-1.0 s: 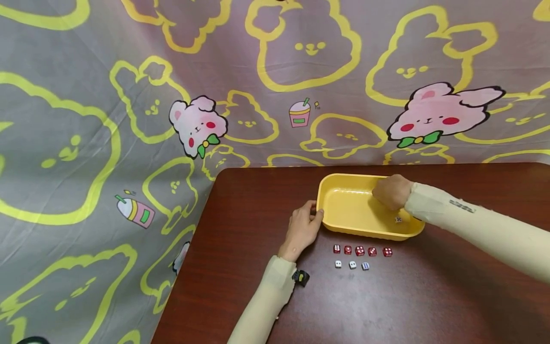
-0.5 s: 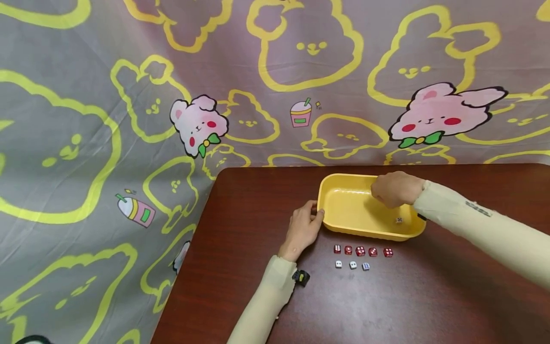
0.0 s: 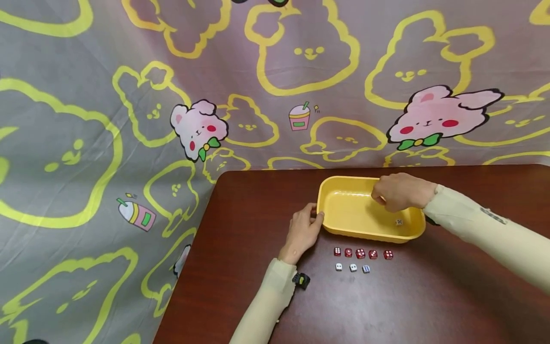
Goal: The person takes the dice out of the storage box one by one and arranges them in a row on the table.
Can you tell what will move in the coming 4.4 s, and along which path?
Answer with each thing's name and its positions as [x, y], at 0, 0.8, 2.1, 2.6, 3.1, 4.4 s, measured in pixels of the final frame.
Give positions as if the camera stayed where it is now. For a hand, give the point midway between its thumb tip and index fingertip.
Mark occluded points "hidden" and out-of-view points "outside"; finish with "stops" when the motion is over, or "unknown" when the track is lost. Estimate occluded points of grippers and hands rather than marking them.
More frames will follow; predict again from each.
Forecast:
white die: [382, 199] [385, 206] [390, 226] [384, 240] [382, 253] [380, 268]
right hand: [388, 205] [383, 210] [394, 232] [388, 245] [387, 255] [383, 271]

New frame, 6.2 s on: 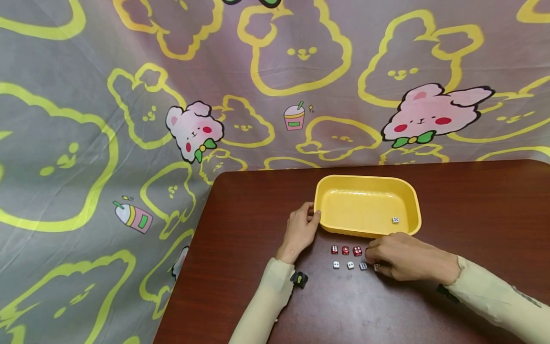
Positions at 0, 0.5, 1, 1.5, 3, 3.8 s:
right hand: [379, 268] [377, 267] [377, 260] [378, 248] [376, 216] [377, 211]

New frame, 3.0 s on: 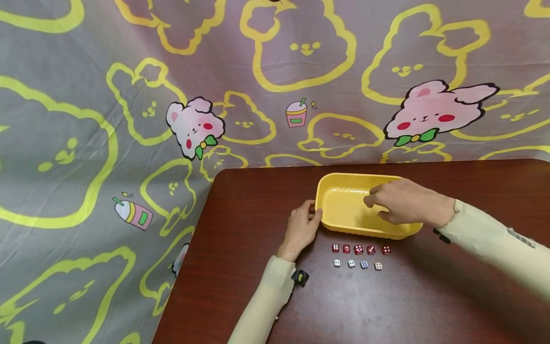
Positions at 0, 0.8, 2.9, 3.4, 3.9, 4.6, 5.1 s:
white die: [397, 218] [397, 218] hidden hidden hidden hidden [381, 203]

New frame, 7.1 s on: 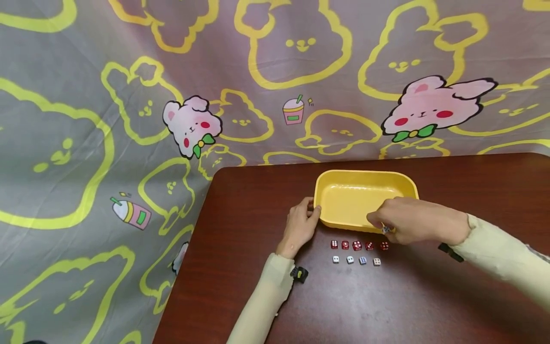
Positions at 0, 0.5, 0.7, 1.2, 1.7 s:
white die: [386, 229] [390, 244] [392, 250] [394, 258] [395, 263]
right hand: [385, 237] [392, 247] [392, 254] [396, 261] [396, 265]

